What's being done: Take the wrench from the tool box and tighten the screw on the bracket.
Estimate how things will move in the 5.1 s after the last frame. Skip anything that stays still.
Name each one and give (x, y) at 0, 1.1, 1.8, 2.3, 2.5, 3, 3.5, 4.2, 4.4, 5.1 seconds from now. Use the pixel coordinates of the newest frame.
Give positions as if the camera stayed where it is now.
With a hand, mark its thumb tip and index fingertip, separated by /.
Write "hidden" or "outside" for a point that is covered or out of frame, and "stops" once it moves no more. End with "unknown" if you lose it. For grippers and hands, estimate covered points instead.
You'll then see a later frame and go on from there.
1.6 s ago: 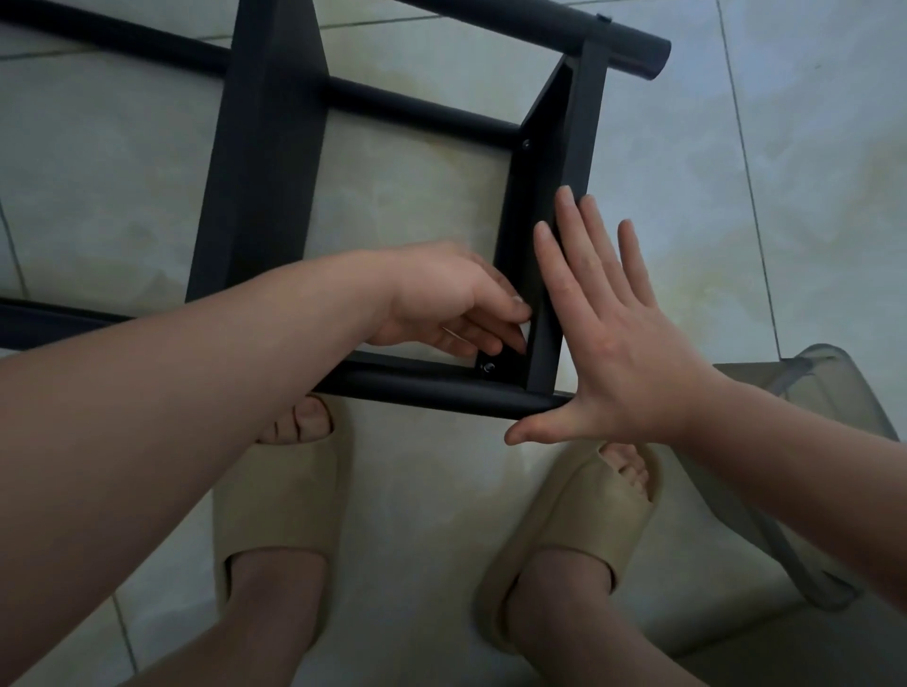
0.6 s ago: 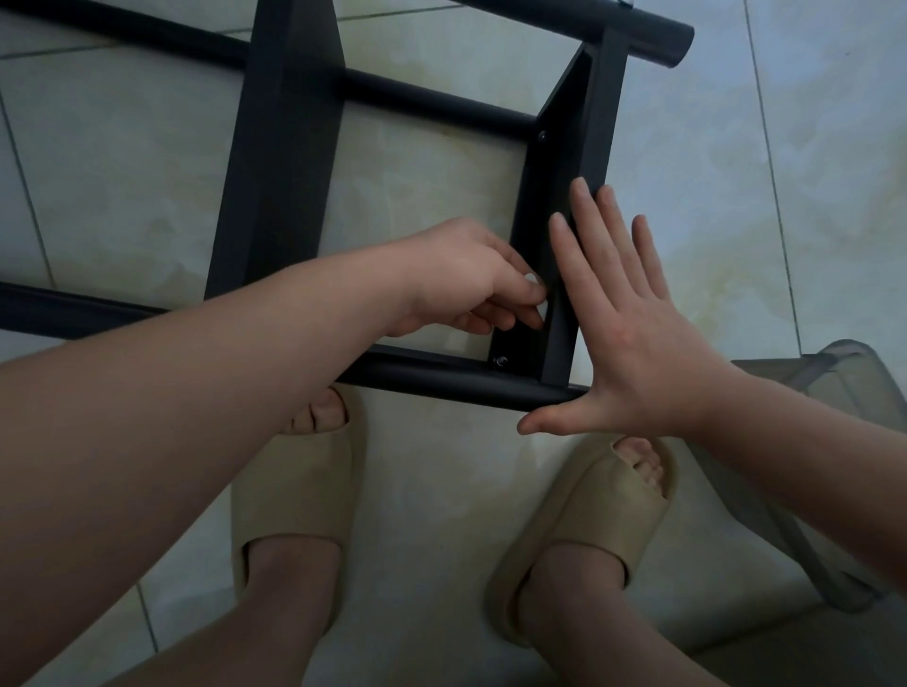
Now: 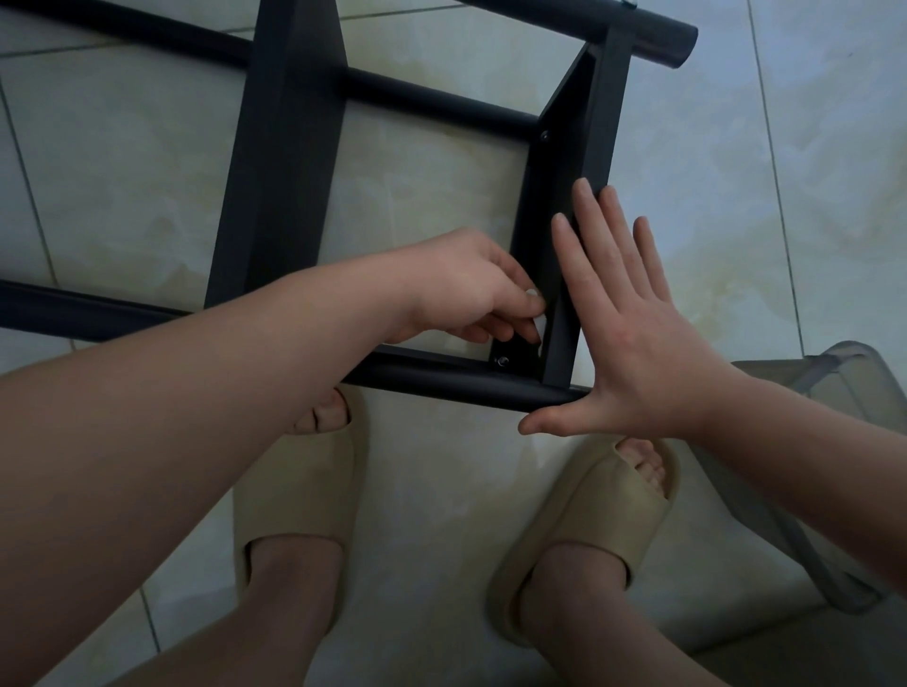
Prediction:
small silver wrench: (539, 319) (522, 326) (513, 342) (513, 360) (512, 358) (525, 315) (524, 310) (533, 310) (534, 317) (533, 318)
left hand: (541, 303)/(542, 311) (511, 315)/(513, 325) (497, 336)/(501, 354) (495, 362)/(493, 374) (500, 358)/(501, 371) (512, 312)/(523, 318) (511, 305)/(506, 300) (534, 287)/(539, 300) (540, 297)/(540, 305) (537, 300)/(537, 308)

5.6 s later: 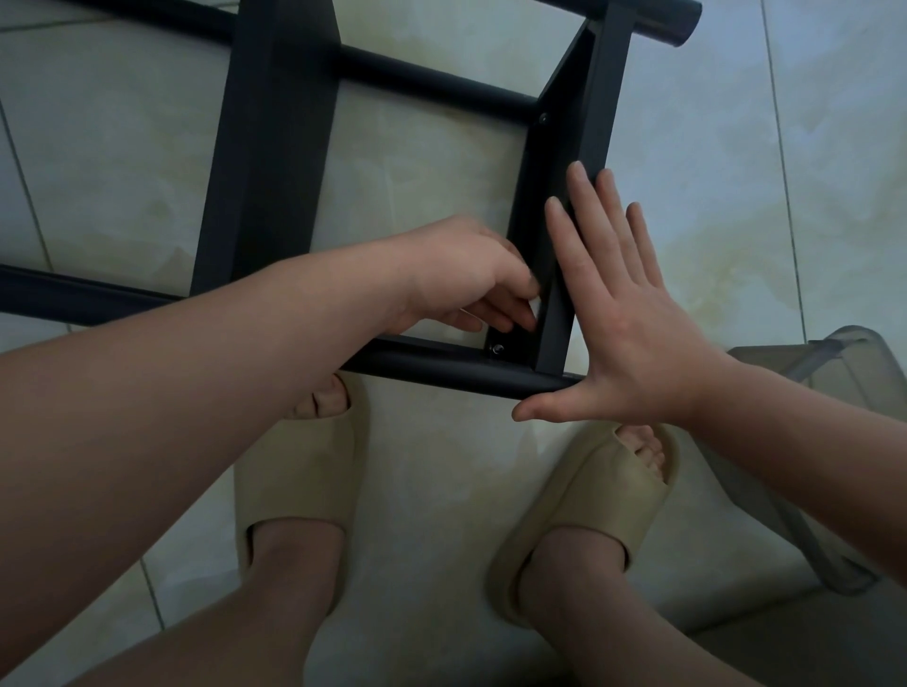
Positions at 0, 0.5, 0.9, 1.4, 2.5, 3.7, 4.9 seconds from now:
small silver wrench: (534, 305) (529, 310) (535, 300) (525, 307) (512, 342) (524, 306) (530, 304)
left hand: (535, 287)/(539, 294) (530, 293)/(534, 301) (540, 279)/(537, 298) (520, 286)/(520, 302) (494, 346)/(493, 357) (528, 281)/(525, 282) (530, 286)/(527, 287)

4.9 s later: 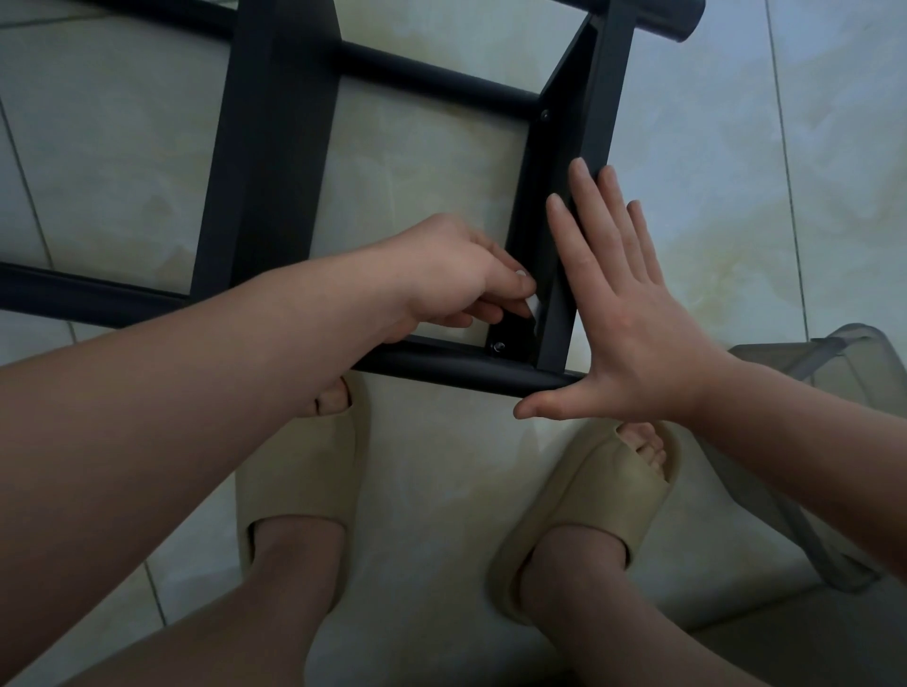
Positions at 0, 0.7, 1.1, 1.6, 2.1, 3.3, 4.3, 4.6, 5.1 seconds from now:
small silver wrench: (531, 302) (535, 300) (533, 302) (519, 311) (513, 325) (522, 305) (533, 292) (529, 302) (532, 304)
left hand: (532, 284)/(529, 285) (538, 281)/(532, 291) (535, 281)/(530, 301) (505, 297)/(509, 310) (493, 320)/(498, 334) (531, 291)/(529, 294) (534, 266)/(534, 275) (530, 279)/(531, 287) (533, 281)/(534, 289)

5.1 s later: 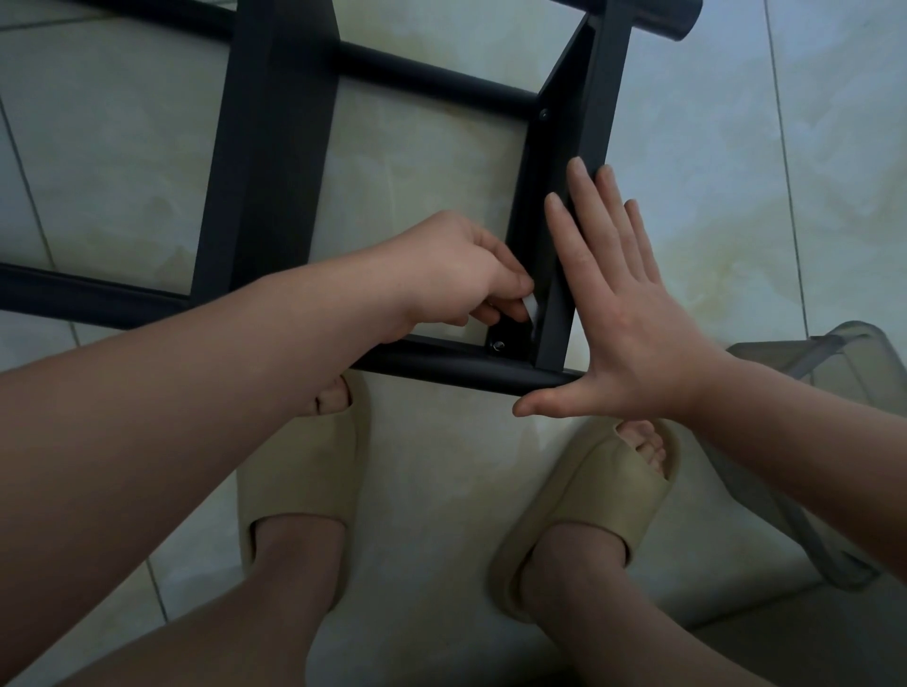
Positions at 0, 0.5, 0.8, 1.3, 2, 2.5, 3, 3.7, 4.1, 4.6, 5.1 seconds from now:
small silver wrench: (530, 303) (525, 299) (519, 307) (513, 324) (513, 338) outside outside (379, 667) outside outside outside
black metal shelf rack (bracket): (271, 123) (271, 124) (271, 124) (272, 125) (271, 123) (256, 138) (234, 184) outside outside outside outside
left hand: (531, 280)/(533, 288) (522, 279)/(523, 300) (506, 292)/(511, 305) (498, 322)/(503, 339) (492, 344)/(488, 354) outside outside (280, 647)/outside outside outside outside
right hand: (501, 387)/(550, 198) (501, 385)/(550, 197) (501, 387)/(551, 198) (501, 386)/(552, 197) (502, 398)/(545, 202) (572, 108)/outside (598, 93)/outside outside outside outside outside

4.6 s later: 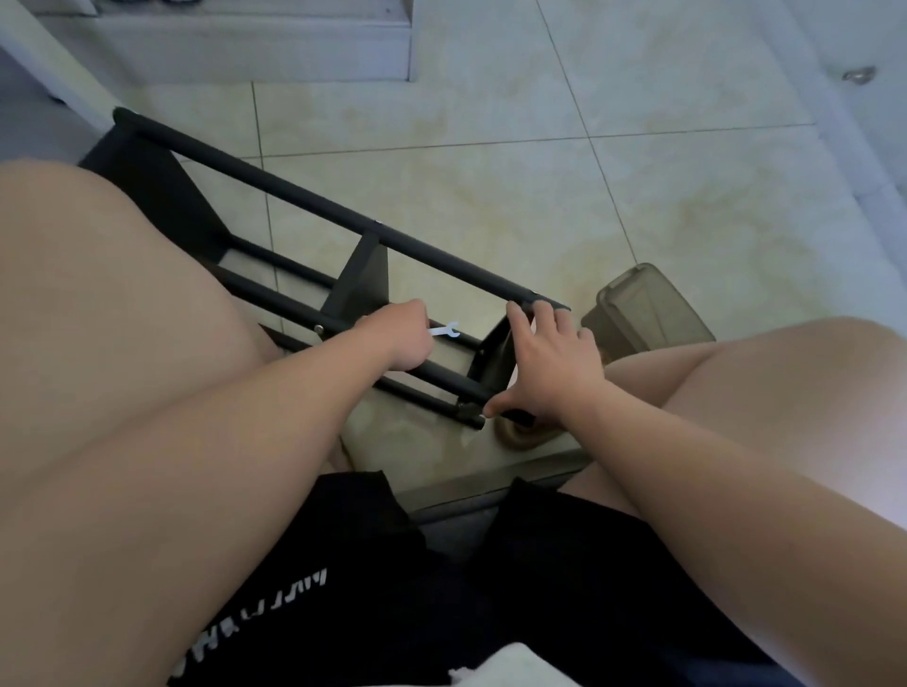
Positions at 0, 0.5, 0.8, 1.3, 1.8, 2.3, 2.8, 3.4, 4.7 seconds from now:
small silver wrench: (439, 331) (457, 350) (468, 356) (484, 354) (498, 351) (500, 349) (494, 356) (495, 360) (485, 369)
black metal shelf rack (bracket): (357, 288) (363, 288) (369, 283) stops
left hand: (415, 329)/(417, 333) (431, 348)/(432, 357) (451, 349)/(460, 359) (491, 360)/(489, 359) (498, 339)/(497, 344) (500, 337)/(501, 339) (496, 342)/(496, 347) (491, 346)/(491, 354) (475, 356)/(482, 367)

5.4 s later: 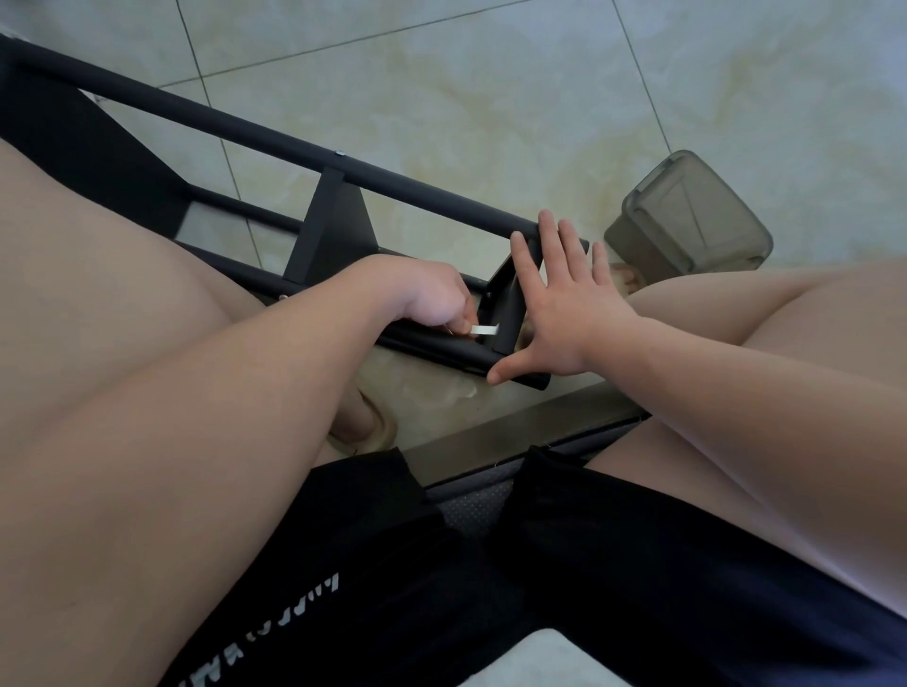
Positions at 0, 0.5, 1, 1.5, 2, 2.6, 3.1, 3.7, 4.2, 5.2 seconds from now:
small silver wrench: (482, 330) (477, 319) (493, 311) (495, 305) (500, 295) (502, 294) (499, 302) (497, 308) (493, 312) (483, 329)
left hand: (462, 327)/(468, 333) (462, 307)/(471, 315) (495, 301)/(494, 302) (496, 282)/(496, 287) (494, 281)/(498, 282) (496, 278)/(500, 282) (499, 288)/(498, 291) (494, 293)/(493, 302) (487, 298)/(491, 308) (466, 323)/(474, 334)

